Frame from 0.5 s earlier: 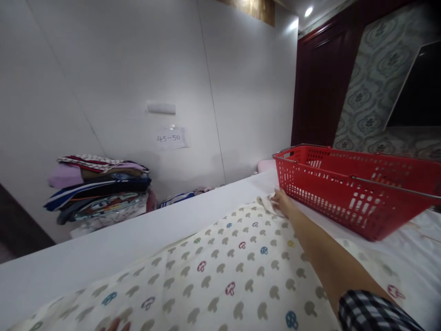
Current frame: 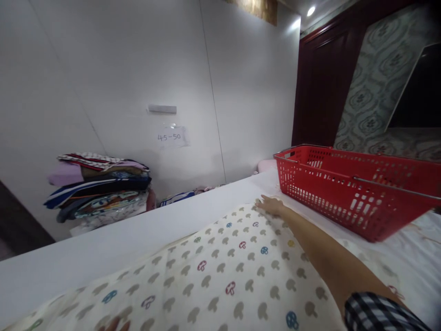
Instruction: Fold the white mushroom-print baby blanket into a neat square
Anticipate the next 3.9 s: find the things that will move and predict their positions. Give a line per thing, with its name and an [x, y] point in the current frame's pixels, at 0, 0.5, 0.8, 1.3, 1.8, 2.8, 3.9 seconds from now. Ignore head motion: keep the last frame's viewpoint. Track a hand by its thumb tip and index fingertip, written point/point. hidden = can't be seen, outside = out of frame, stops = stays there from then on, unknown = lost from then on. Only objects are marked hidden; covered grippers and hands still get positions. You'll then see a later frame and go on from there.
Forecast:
white mushroom-print baby blanket: [200, 290] [187, 308] [190, 308] [197, 293] [198, 287] [205, 287] [207, 288]
right hand: [257, 204]/[262, 196] [261, 194]/[261, 192] [257, 193]/[257, 193] [264, 201]/[265, 205] [264, 195]/[266, 197] [294, 202]/[293, 202] [300, 213]/[302, 213]

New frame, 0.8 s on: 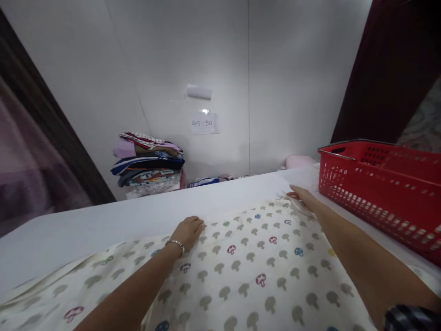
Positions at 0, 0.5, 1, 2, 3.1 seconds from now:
white mushroom-print baby blanket: [217, 280] [225, 270] [224, 265] [232, 267] [233, 268]
left hand: [203, 224]/[204, 224] [200, 225]/[199, 226] [198, 218]/[198, 222] [211, 231]/[210, 221] [224, 257]/[225, 239]
right hand: [290, 187]/[289, 188] [299, 197]/[298, 202] [298, 190]/[300, 193] [337, 204]/[335, 204] [344, 219]/[345, 219]

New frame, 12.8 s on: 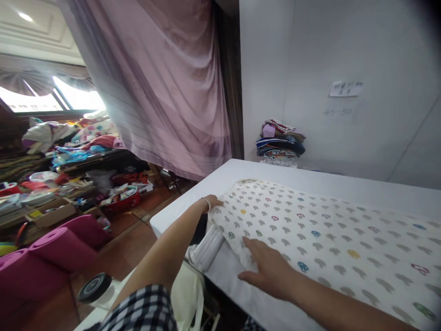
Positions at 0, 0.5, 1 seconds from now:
left hand: [222, 200]/[218, 202] [217, 211]/[217, 201] [212, 216]/[213, 208]
right hand: [243, 279]/[244, 240] [243, 249]/[235, 248] [236, 263]/[230, 266]

